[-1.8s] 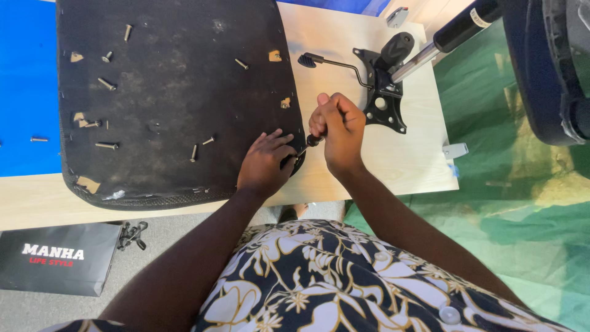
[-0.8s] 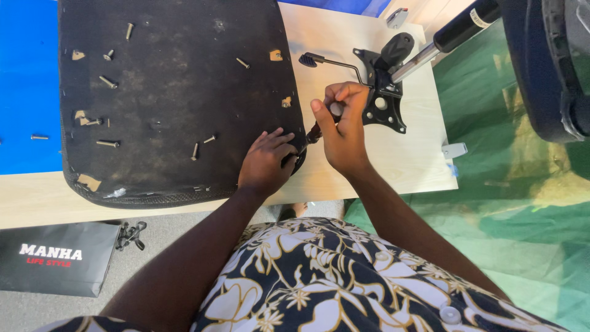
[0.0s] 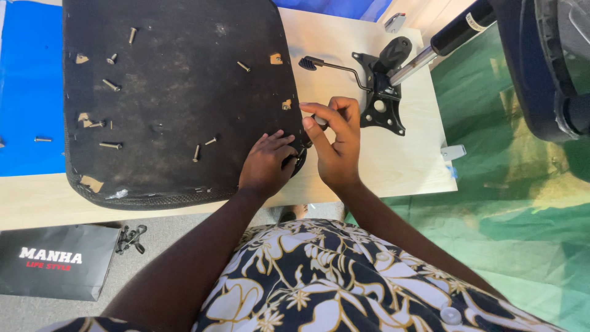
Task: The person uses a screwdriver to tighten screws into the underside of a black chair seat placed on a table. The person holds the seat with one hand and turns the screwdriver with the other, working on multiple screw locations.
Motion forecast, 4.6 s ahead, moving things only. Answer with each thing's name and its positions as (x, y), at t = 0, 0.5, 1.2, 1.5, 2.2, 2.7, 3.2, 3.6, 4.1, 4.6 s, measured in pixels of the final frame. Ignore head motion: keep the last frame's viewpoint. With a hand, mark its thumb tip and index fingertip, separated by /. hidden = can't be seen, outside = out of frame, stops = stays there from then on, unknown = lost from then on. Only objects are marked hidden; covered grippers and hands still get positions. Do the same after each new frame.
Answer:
red and black screwdriver: (308, 136) (314, 132) (319, 131) (316, 133) (317, 132) (316, 134) (318, 133) stops
right hand: (306, 121)/(305, 111) (324, 123)/(324, 107) (332, 119)/(337, 102) (326, 123)/(327, 109) (327, 123)/(332, 105) (325, 123)/(329, 109) (327, 121)/(329, 110) stops

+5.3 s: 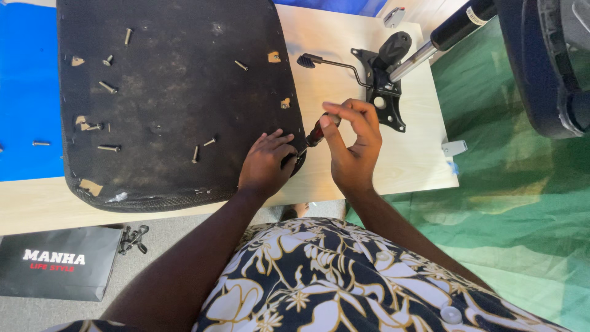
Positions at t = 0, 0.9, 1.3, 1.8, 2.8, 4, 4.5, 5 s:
right hand: (325, 121)/(326, 108) (327, 120)/(328, 110) (334, 121)/(332, 109) (334, 120)/(330, 107) (328, 122)/(331, 108) (334, 123)/(339, 101) (334, 121)/(337, 103) (336, 120)/(333, 106)

